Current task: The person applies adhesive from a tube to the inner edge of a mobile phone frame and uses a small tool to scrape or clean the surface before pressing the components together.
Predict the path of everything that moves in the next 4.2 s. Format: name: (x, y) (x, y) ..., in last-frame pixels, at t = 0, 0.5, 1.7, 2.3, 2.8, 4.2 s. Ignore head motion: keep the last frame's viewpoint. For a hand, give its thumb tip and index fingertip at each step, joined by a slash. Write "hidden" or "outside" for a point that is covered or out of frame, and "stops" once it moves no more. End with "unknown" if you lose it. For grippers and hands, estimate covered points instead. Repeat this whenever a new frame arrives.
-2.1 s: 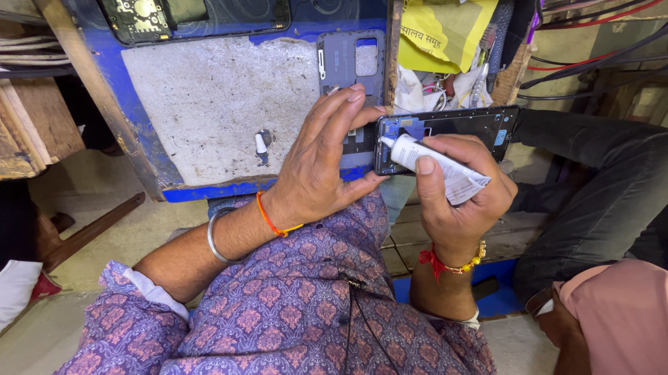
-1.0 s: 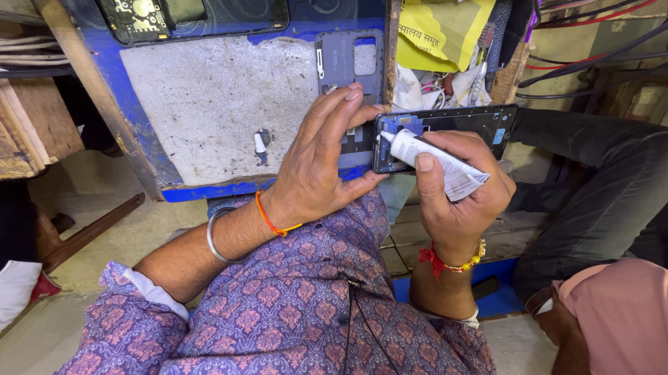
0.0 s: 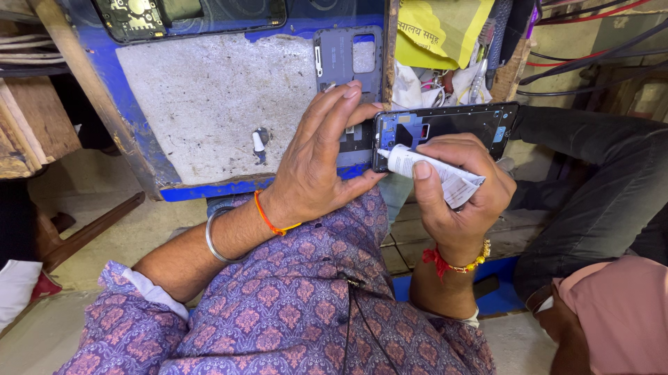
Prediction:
white adhesive tube: (434, 173) (435, 173) (432, 178) (432, 180) (430, 182) (428, 188)
right hand: (420, 155)/(429, 152) (419, 158)/(429, 149) (415, 165)/(426, 154) (415, 165)/(427, 155) (416, 165)/(426, 158) (413, 174)/(423, 165)

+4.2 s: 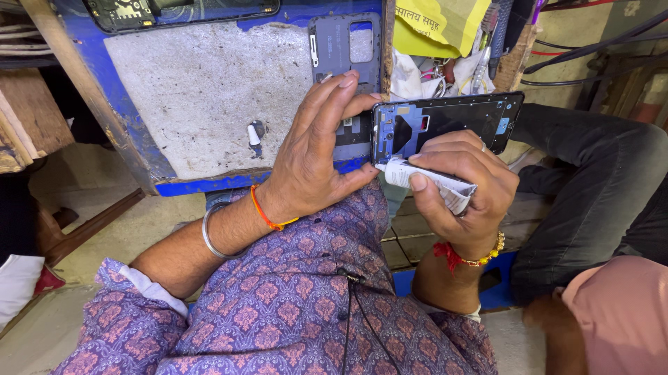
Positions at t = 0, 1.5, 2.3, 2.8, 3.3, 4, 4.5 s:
white adhesive tube: (428, 182) (546, 205) (474, 144) (481, 146) (491, 198) (454, 191) (469, 224)
left hand: (379, 163)/(348, 82) (374, 165)/(366, 92) (379, 165)/(355, 88) unknown
right hand: (412, 168)/(422, 158) (557, 212)/(569, 178) (452, 126)/(476, 115) (458, 124)/(482, 126) (484, 173)/(495, 173) (440, 173)/(457, 168) (455, 208)/(468, 191)

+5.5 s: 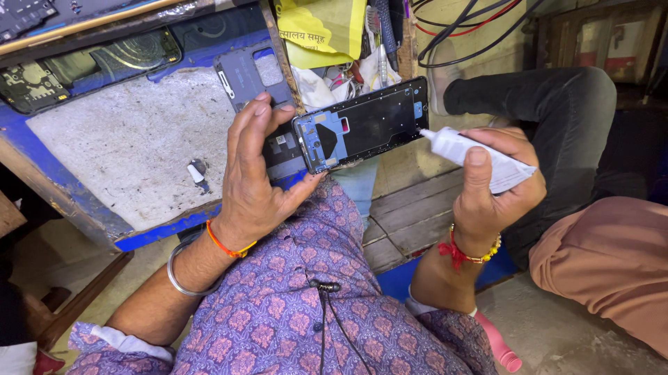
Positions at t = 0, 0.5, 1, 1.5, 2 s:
white adhesive tube: (478, 157) (472, 113) (469, 124) (277, 334) (252, 333)
left hand: (321, 168)/(264, 107) (322, 166)/(265, 103) (320, 167)/(266, 104) (308, 246)/(303, 213) (268, 304)/(270, 264)
right hand: (472, 145)/(475, 139) (466, 96)/(474, 96) (460, 101)/(472, 101) (275, 365)/(258, 341) (253, 330)/(243, 309)

